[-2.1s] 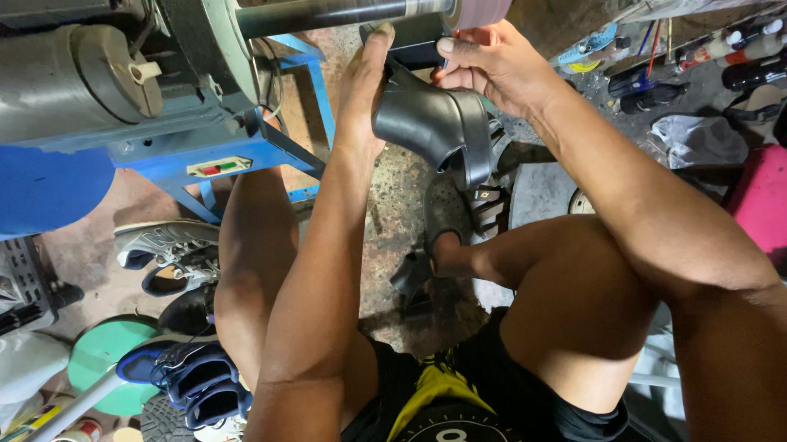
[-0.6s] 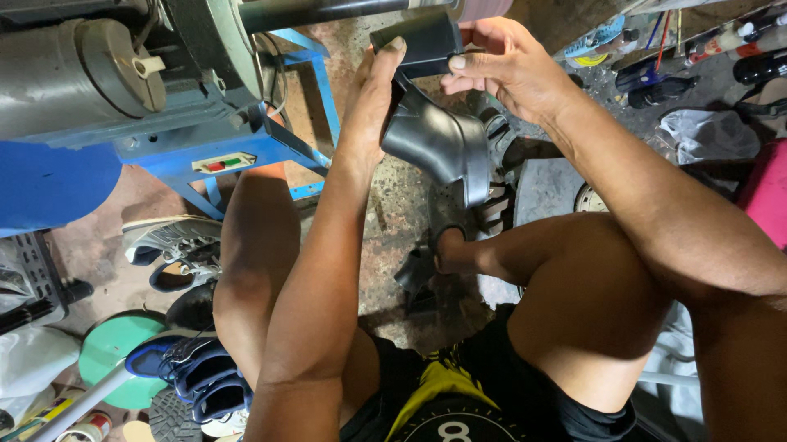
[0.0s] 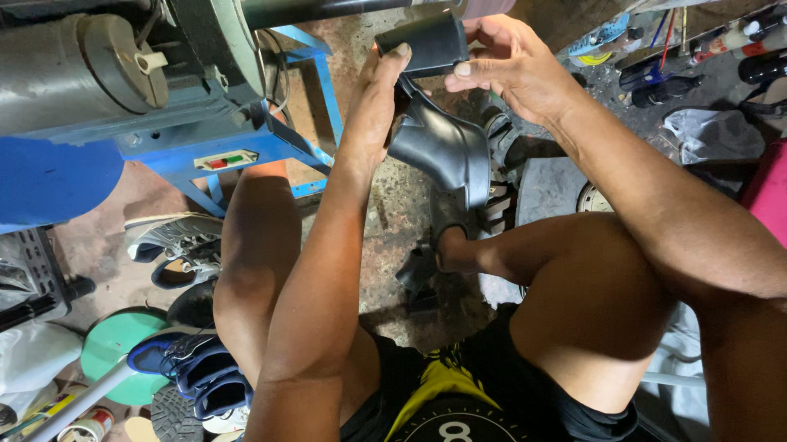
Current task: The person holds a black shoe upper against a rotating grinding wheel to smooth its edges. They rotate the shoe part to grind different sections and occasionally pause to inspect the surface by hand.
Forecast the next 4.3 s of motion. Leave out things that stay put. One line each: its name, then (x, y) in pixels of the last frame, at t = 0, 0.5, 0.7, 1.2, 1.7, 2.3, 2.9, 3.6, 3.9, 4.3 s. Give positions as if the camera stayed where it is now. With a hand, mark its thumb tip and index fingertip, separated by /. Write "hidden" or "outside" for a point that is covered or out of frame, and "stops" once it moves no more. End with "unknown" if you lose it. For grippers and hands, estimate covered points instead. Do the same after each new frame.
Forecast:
black block-heeled shoe: (425, 115) (428, 117) (428, 119) (428, 117) (429, 97) (429, 97) (427, 93) (429, 95) stops
left hand: (401, 50)/(411, 39) (403, 54)/(410, 43) (412, 60)/(409, 47) (402, 48)/(405, 44) (384, 27)/(409, 29) (386, 26)/(412, 24) (379, 25)/(412, 21) (388, 23)/(410, 22) (392, 27)/(423, 25) (392, 30)/(419, 28)
right hand: (462, 70)/(457, 31) (468, 64)/(450, 35) (472, 34)/(444, 34) (466, 64)/(441, 37) (453, 41)/(439, 32) (455, 41)/(442, 33) (452, 36)/(441, 35) (458, 40)/(451, 36) (458, 46)/(448, 39) (459, 50)/(444, 38)

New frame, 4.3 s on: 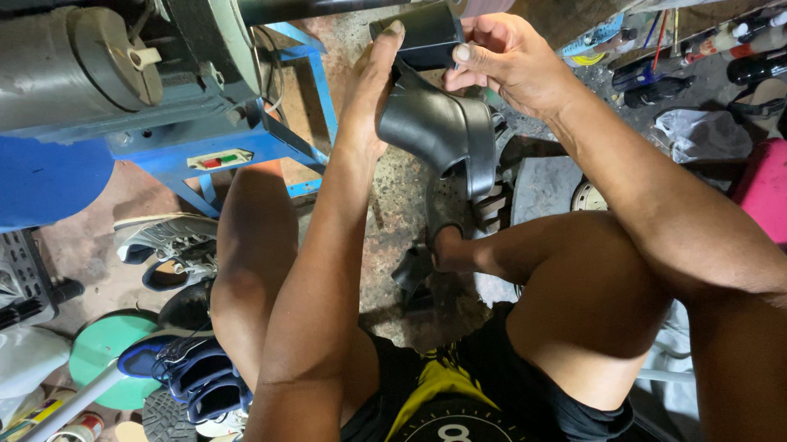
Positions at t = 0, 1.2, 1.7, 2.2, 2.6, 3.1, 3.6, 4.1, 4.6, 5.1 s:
black block-heeled shoe: (427, 103) (422, 122) (423, 118) (422, 118) (419, 115) stops
left hand: (390, 30)/(417, 28) (410, 61)/(409, 43) (419, 69)/(418, 40) (411, 59)/(411, 42) (409, 55)/(407, 36) (402, 32)/(406, 39) (410, 34)/(412, 33) (415, 37)/(414, 29) (405, 30)/(410, 36) (412, 40)/(410, 32)
right hand: (458, 52)/(442, 38) (468, 55)/(444, 23) (466, 74)/(443, 24) (469, 71)/(441, 26) (455, 62)/(437, 45) (454, 50)/(444, 32) stops

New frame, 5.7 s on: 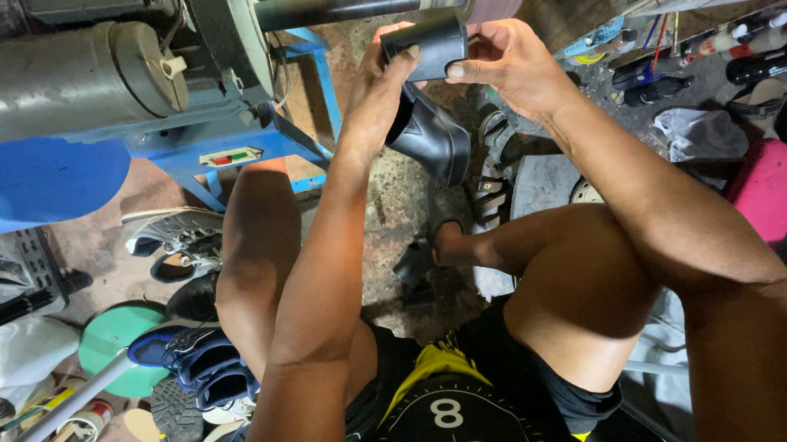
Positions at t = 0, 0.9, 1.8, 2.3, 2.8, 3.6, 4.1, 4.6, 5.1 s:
left hand: (413, 49)/(412, 24) (417, 69)/(419, 35) (408, 56)/(418, 53) (405, 30)/(414, 46) (395, 1)/(411, 29) outside/(414, 19) outside/(412, 21) (405, 5)/(419, 27) (407, 11)/(421, 27)
right hand: (453, 72)/(446, 43) (453, 82)/(451, 48) (461, 60)/(450, 59) (450, 67)/(435, 46) (452, 43)/(440, 30) (450, 36)/(448, 17) (452, 44)/(442, 23) (455, 52)/(447, 28) (454, 62)/(450, 33)

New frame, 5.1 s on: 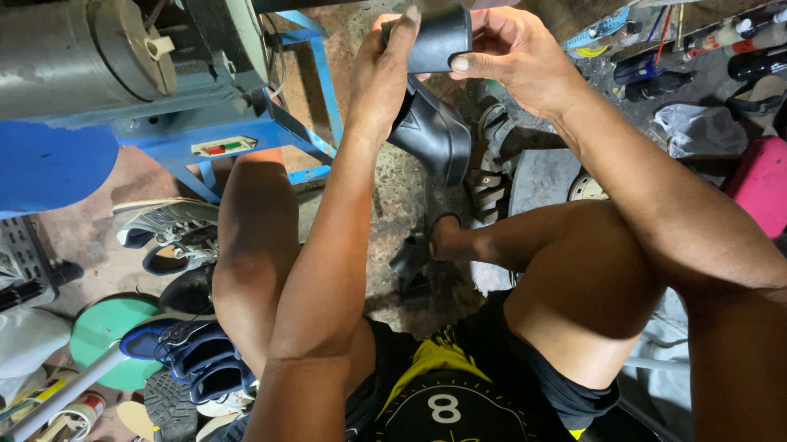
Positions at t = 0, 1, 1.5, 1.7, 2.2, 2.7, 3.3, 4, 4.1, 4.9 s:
black block-heeled shoe: (425, 102) (425, 101) (427, 101) (428, 99) (426, 96) (428, 97) (430, 92) (425, 81) (428, 80) (429, 75)
left hand: (408, 12)/(423, 28) (409, 11)/(417, 39) outside/(419, 16) outside/(417, 19) (404, 1)/(420, 21) (407, 11)/(423, 28) (414, 19)/(424, 26) (399, 4)/(415, 5) (399, 7)/(411, 4) (407, 10)/(420, 9)
right hand: (456, 65)/(452, 36) (458, 49)/(444, 27) (454, 32)/(456, 26) (455, 31)/(453, 22) (457, 44)/(444, 24) (459, 52)/(455, 31) (458, 66)/(456, 36) (451, 42)/(442, 44) (453, 39)/(446, 42) (459, 44)/(453, 22)

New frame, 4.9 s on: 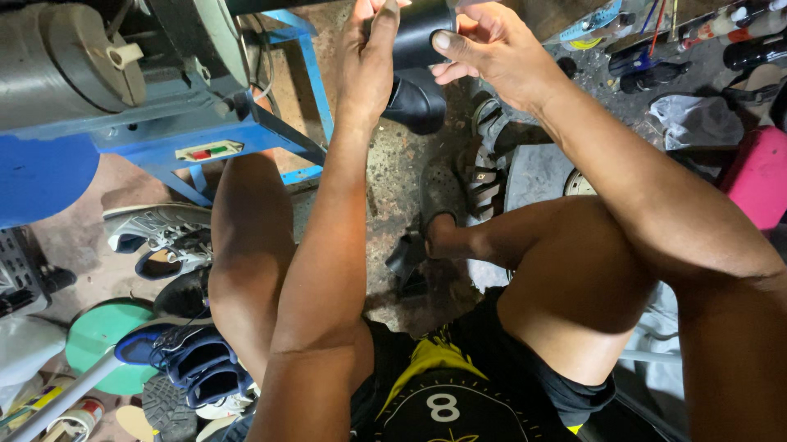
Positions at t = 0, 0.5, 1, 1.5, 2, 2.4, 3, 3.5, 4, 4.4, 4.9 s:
black block-heeled shoe: (414, 70) (412, 64) (415, 72) (415, 70) (416, 67) (417, 40) (412, 35) (414, 28) (415, 26) (421, 24) (424, 24)
left hand: (388, 5)/(402, 4) (390, 10)/(399, 14) (387, 4)/(402, 2) (390, 9)/(396, 20) (393, 18)/(399, 24) (376, 19)/(372, 7) (376, 8)/(397, 19) outside/(391, 13) outside/(392, 7) outside/(394, 6) (384, 2)/(392, 0)
right hand: (442, 38)/(436, 16) (438, 48)/(432, 17) (444, 27)/(437, 32) (445, 32)/(441, 31) (444, 41)/(429, 22) (445, 52)/(434, 12) (442, 48)/outside (437, 36)/(419, 23) (441, 29)/(429, 18) (443, 32)/(431, 10) (443, 36)/(429, 4)

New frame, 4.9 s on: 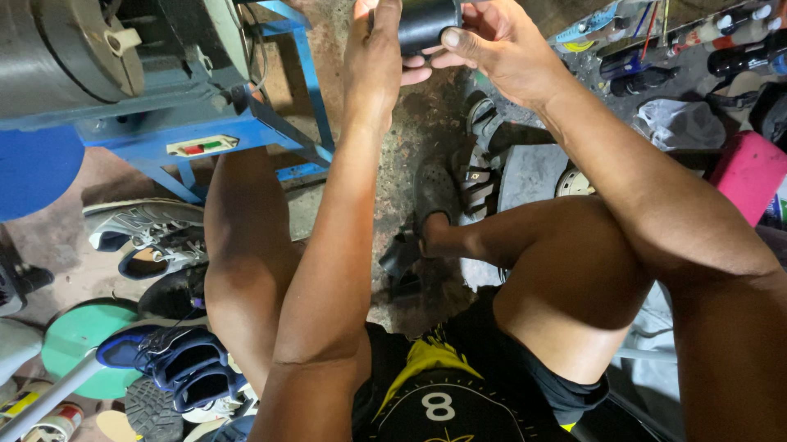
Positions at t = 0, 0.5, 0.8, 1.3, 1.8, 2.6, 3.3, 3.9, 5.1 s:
left hand: (387, 0)/outside (387, 4)/outside outside/(396, 2) (392, 2)/outside (393, 12)/outside (385, 10)/outside (389, 12)/outside (393, 15)/(393, 2) (392, 23)/outside
right hand: (447, 37)/(433, 4) (450, 30)/(439, 10) (449, 29)/(436, 8) (453, 37)/outside (453, 46)/(443, 5) (443, 34)/(423, 16) (448, 40)/(432, 6) (450, 50)/(435, 14) (454, 37)/(437, 24)

